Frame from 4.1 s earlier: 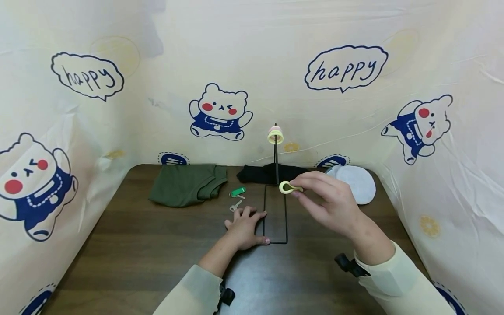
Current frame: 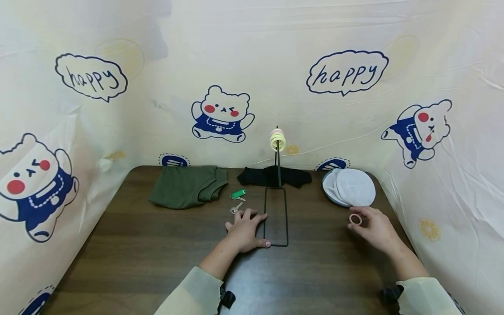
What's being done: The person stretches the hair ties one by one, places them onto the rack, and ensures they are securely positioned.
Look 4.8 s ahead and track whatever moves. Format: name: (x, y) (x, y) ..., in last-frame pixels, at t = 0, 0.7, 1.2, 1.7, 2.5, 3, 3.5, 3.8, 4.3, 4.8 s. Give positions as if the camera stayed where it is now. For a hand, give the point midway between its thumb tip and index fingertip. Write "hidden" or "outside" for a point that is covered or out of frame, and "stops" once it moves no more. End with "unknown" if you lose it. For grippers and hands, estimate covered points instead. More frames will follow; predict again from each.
pink hair tie: (355, 219) (355, 219) (347, 218) (324, 206) (292, 189) (286, 189) (284, 176) (284, 167) (281, 151) (281, 147)
right hand: (342, 218) (344, 223) (338, 221) (317, 210) (285, 199) (280, 198) (277, 185) (276, 175) (272, 157) (272, 155)

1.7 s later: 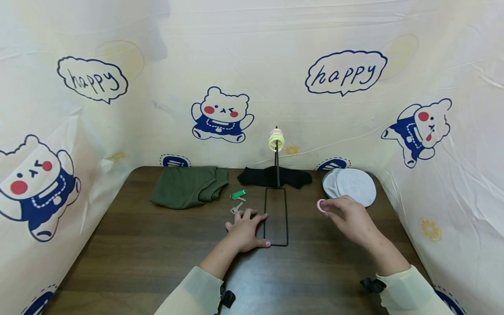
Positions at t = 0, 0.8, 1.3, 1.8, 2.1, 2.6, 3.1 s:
pink hair tie: (323, 206) (289, 189) (283, 189) (282, 176) (281, 167) (280, 151) (280, 147)
right hand: (317, 210) (283, 199) (278, 198) (275, 185) (275, 175) (271, 158) (271, 155)

